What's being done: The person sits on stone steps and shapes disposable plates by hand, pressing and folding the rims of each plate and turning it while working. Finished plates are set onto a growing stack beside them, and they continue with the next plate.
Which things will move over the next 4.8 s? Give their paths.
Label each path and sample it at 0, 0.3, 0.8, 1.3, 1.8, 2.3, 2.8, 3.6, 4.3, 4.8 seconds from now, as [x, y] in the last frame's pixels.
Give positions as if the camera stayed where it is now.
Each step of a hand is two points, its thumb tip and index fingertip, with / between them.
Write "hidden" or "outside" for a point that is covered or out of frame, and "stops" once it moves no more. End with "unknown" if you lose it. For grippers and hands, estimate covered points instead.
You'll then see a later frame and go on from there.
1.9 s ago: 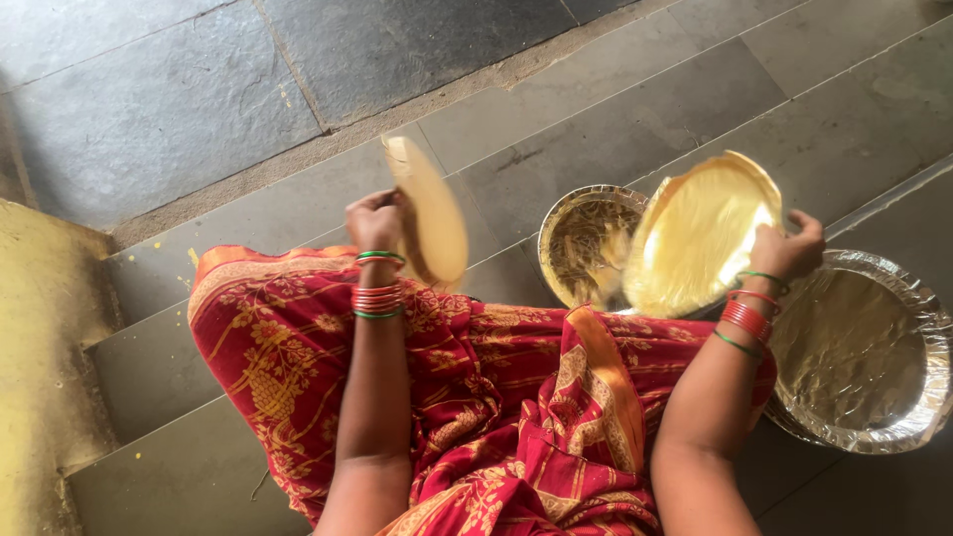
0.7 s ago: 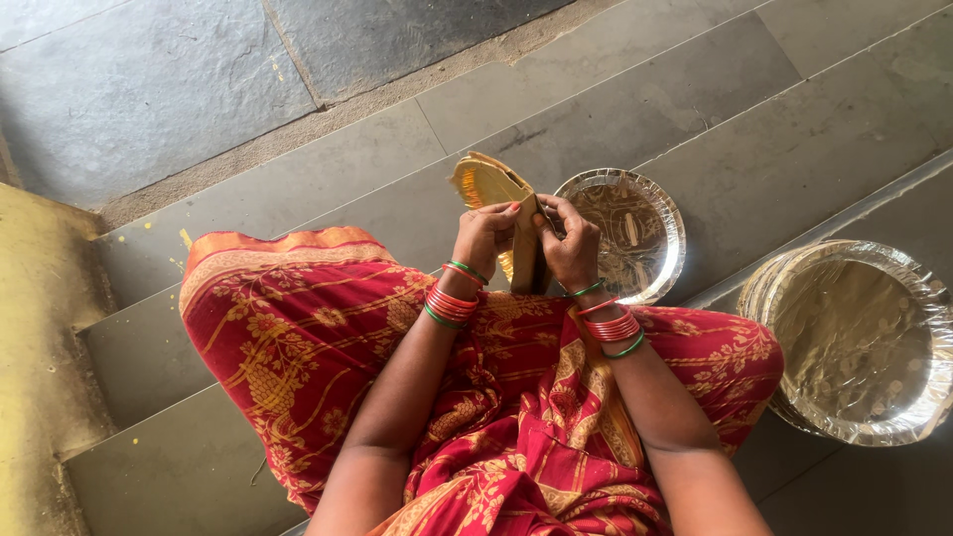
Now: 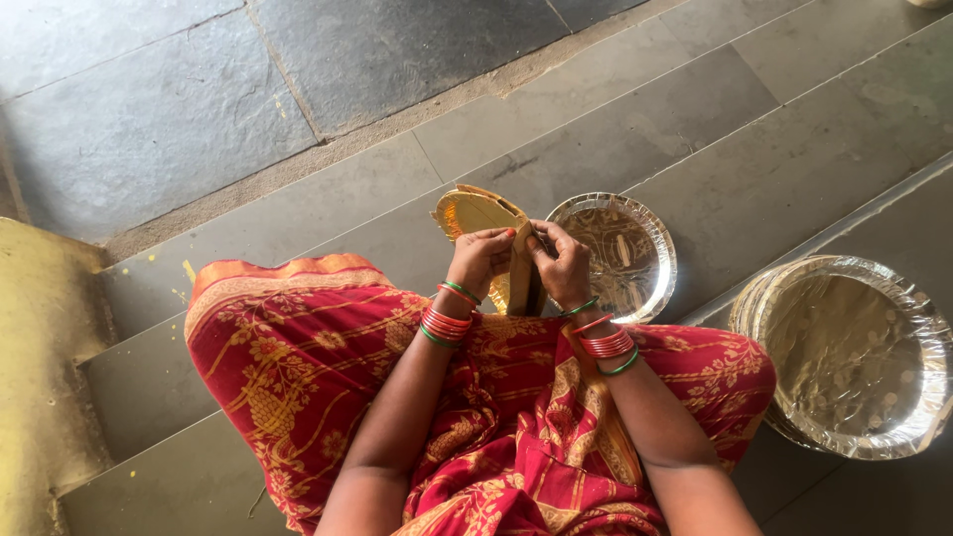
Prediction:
gold foil plate: [482, 235] [484, 234] [486, 239] [497, 239] [497, 243] [505, 242] [511, 243] [507, 246] stops
large silver foil plate: [520, 253] [522, 249] [521, 258] [539, 252] [551, 254] [555, 247] [547, 243] [549, 248] [550, 249] [561, 255]
left hand: [507, 233]/[518, 232] [511, 231]/[519, 228] [509, 233]/[518, 225] [528, 236]/[533, 224] [543, 245]/[543, 230] [541, 248]/[545, 235] [538, 245]/[539, 233] [534, 251]/[538, 238] [537, 249]/[538, 238] [546, 260]/[546, 248]
right hand: [530, 237]/[530, 222] [531, 234]/[530, 220] [530, 235]/[529, 220] [544, 230]/[540, 218] [550, 240]/[545, 218] [570, 246]/[556, 215] [556, 250]/[547, 217] [553, 245]/[546, 223] [556, 244]/[546, 222] [572, 254]/[555, 224]

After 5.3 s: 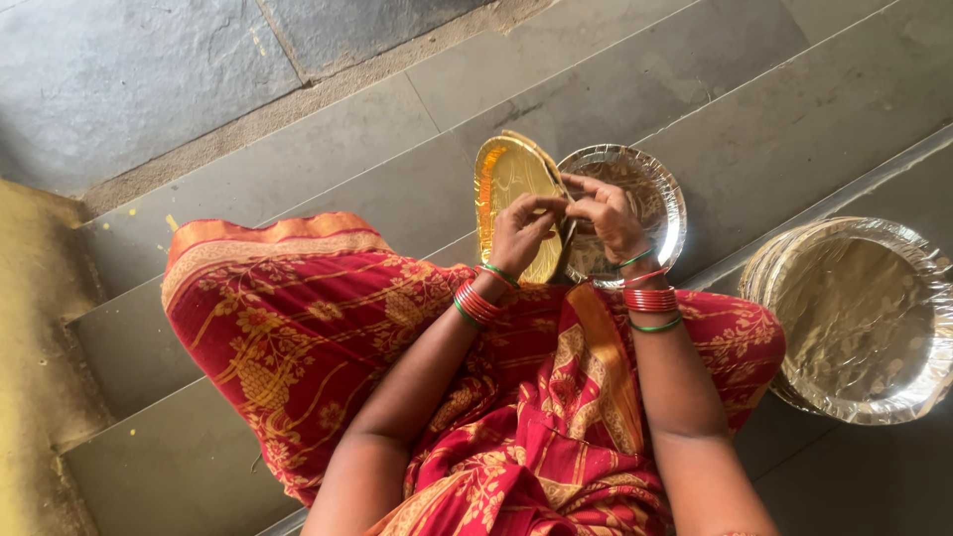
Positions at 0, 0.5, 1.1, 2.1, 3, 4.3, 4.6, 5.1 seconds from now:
large silver foil plate: [563, 201] [557, 197] [549, 190] [554, 192] [561, 189] [548, 189] stops
left hand: [553, 216]/[560, 206] [551, 218]/[552, 192] [538, 219]/[538, 187] [538, 215]/[548, 195] [546, 217]/[558, 194] [533, 191]/[541, 180] [541, 194]/[546, 192] [551, 199]/[539, 204]
right hand: [573, 204]/[560, 177] [566, 210]/[557, 171] [548, 222]/[558, 164] [560, 221]/[567, 165] [573, 207]/[564, 172] [556, 212]/[558, 169] [551, 203]/[559, 171] [561, 196]/[561, 166]

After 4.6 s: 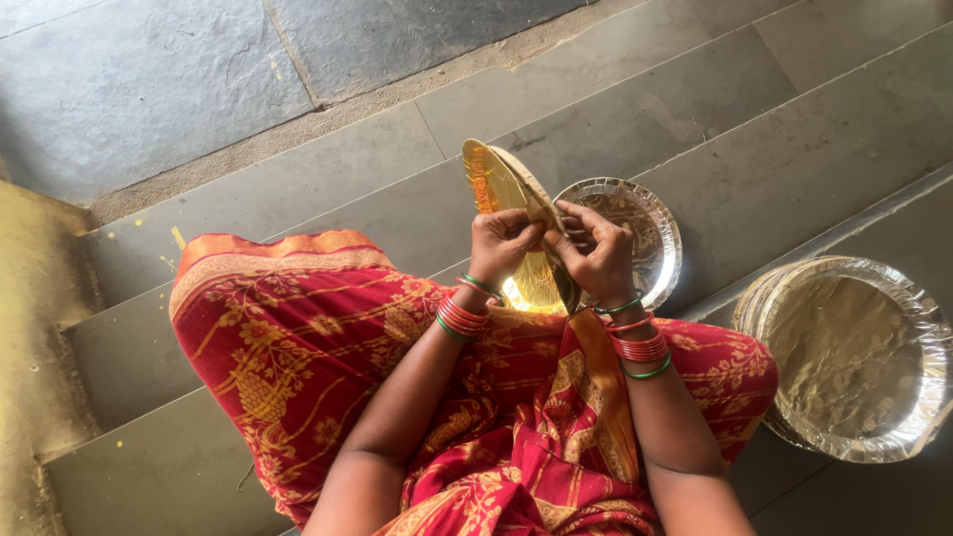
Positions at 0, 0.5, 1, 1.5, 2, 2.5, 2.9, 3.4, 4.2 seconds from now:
gold foil plate: [515, 220] [523, 226] [507, 227] [508, 229] [504, 234] [513, 250] [519, 252] [518, 249] [509, 249]
large silver foil plate: [546, 217] [547, 217] [555, 228] [554, 229] [555, 228] [560, 246] [564, 248] [561, 242] [544, 208]
left hand: [541, 223]/[546, 221] [551, 228]/[539, 233] [542, 220]/[549, 224] [539, 217]/[549, 224] [545, 227]/[548, 220] [547, 236]/[545, 230] [551, 244]/[552, 236] [547, 246]/[552, 235] [550, 233]/[552, 225]
right hand: [551, 233]/[559, 202] [560, 226]/[561, 197] [563, 226]/[558, 199] [562, 227]/[558, 202] [554, 229]/[556, 203] [565, 224]/[561, 212] [571, 225]/[563, 218] [567, 241]/[554, 218] [592, 223]/[578, 198]

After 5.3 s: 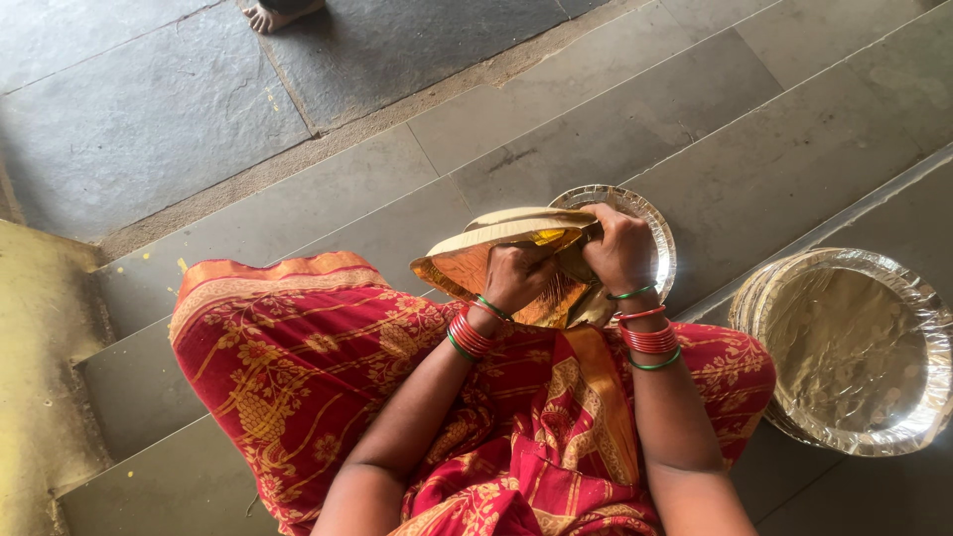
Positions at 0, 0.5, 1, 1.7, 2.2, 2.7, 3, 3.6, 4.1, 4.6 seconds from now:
gold foil plate: [503, 271] [510, 200] [522, 208] [479, 196] [432, 203] [467, 196] [503, 232] [496, 232] [496, 231] [490, 249]
large silver foil plate: [536, 223] [532, 194] [541, 197] [571, 201] [705, 196] [623, 166] [530, 228] [540, 230] [533, 222] [533, 221]
left hand: [551, 257]/[558, 244] [534, 223]/[529, 203] [543, 244]/[549, 234] [478, 201]/[478, 208] [354, 177]/[357, 170] [470, 203]/[470, 195] [524, 229]/[526, 215] [522, 230]/[532, 214] [528, 248]/[540, 217] [536, 254]/[546, 229]
right hand: [598, 231]/[584, 207] [546, 232]/[554, 205] [550, 234]/[554, 214] [635, 220]/[637, 211] [799, 229]/[800, 230] [665, 196]/[669, 179] [547, 229]/[548, 209] [543, 232]/[549, 212] [537, 246]/[541, 219] [566, 236]/[559, 216]

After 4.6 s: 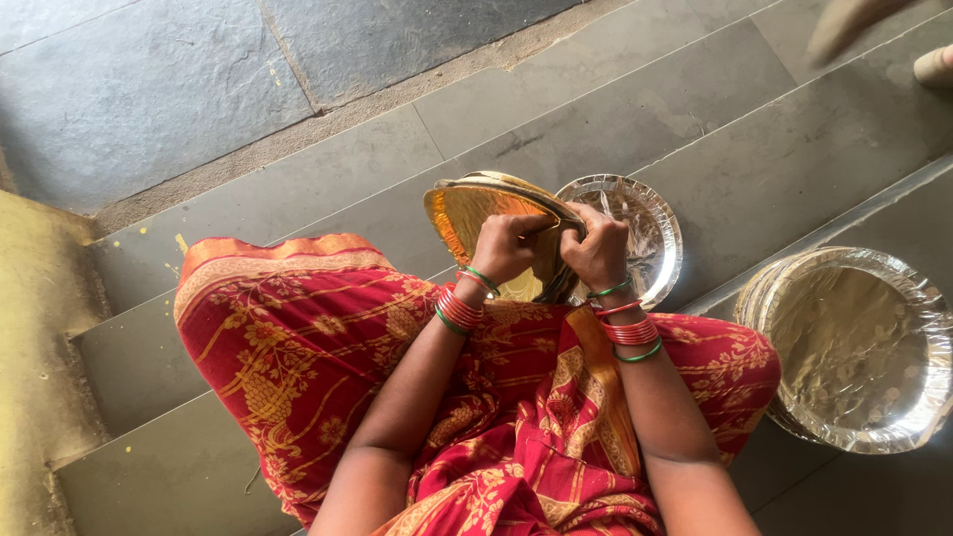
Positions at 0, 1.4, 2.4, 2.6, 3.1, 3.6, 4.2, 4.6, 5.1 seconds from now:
gold foil plate: [494, 235] [514, 220] [376, 175] [359, 138] [519, 198] [510, 214] [562, 200] [650, 172] [880, 282]
large silver foil plate: [539, 208] [580, 238] [672, 194] [644, 187] [587, 201] [577, 196] [557, 212] [620, 181] [840, 280]
left hand: [540, 242]/[552, 217] [542, 236]/[547, 224] [319, 181]/[301, 158] [380, 168]/[366, 148] [562, 256]/[565, 252] [558, 260]/[562, 254] [552, 257]/[569, 239] [524, 233]/[531, 233] [521, 251]/[524, 249]
right hand: [572, 224]/[566, 203] [607, 221]/[606, 213] [756, 222]/[759, 220] [718, 210]/[721, 205] [602, 221]/[594, 210] [587, 207]/[579, 213] [608, 206]/[618, 187] [685, 210]/[689, 200] [869, 361]/[884, 361]

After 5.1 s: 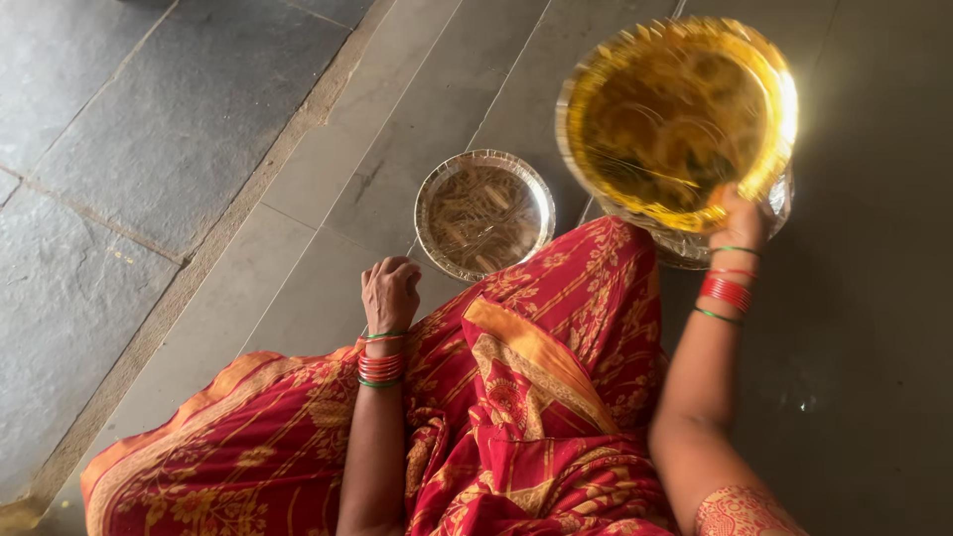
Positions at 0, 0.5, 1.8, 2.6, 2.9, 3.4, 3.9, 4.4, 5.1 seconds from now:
gold foil plate: [677, 122] [709, 174] [675, 186] stops
small silver foil plate: [484, 216] [484, 216] [488, 220] [429, 180] [414, 227] [358, 260] [324, 241] [300, 282] [309, 256]
left hand: [415, 273]/[417, 270] [417, 294]/[419, 290] [454, 323]/[444, 312] [442, 287]/[424, 262] [393, 239]/[345, 211] [350, 231]/[355, 228] [342, 202]/[350, 201] [370, 223]/[369, 228] [363, 232]/[373, 235]
right hand: [729, 179]/[740, 171] [741, 212]/[795, 210] [465, 304]/[463, 286] [474, 179]/[466, 176] [445, 174]/[435, 173] [392, 191]/[387, 189] [397, 181]/[387, 185] [394, 209]/[393, 207] [380, 199]/[383, 198]

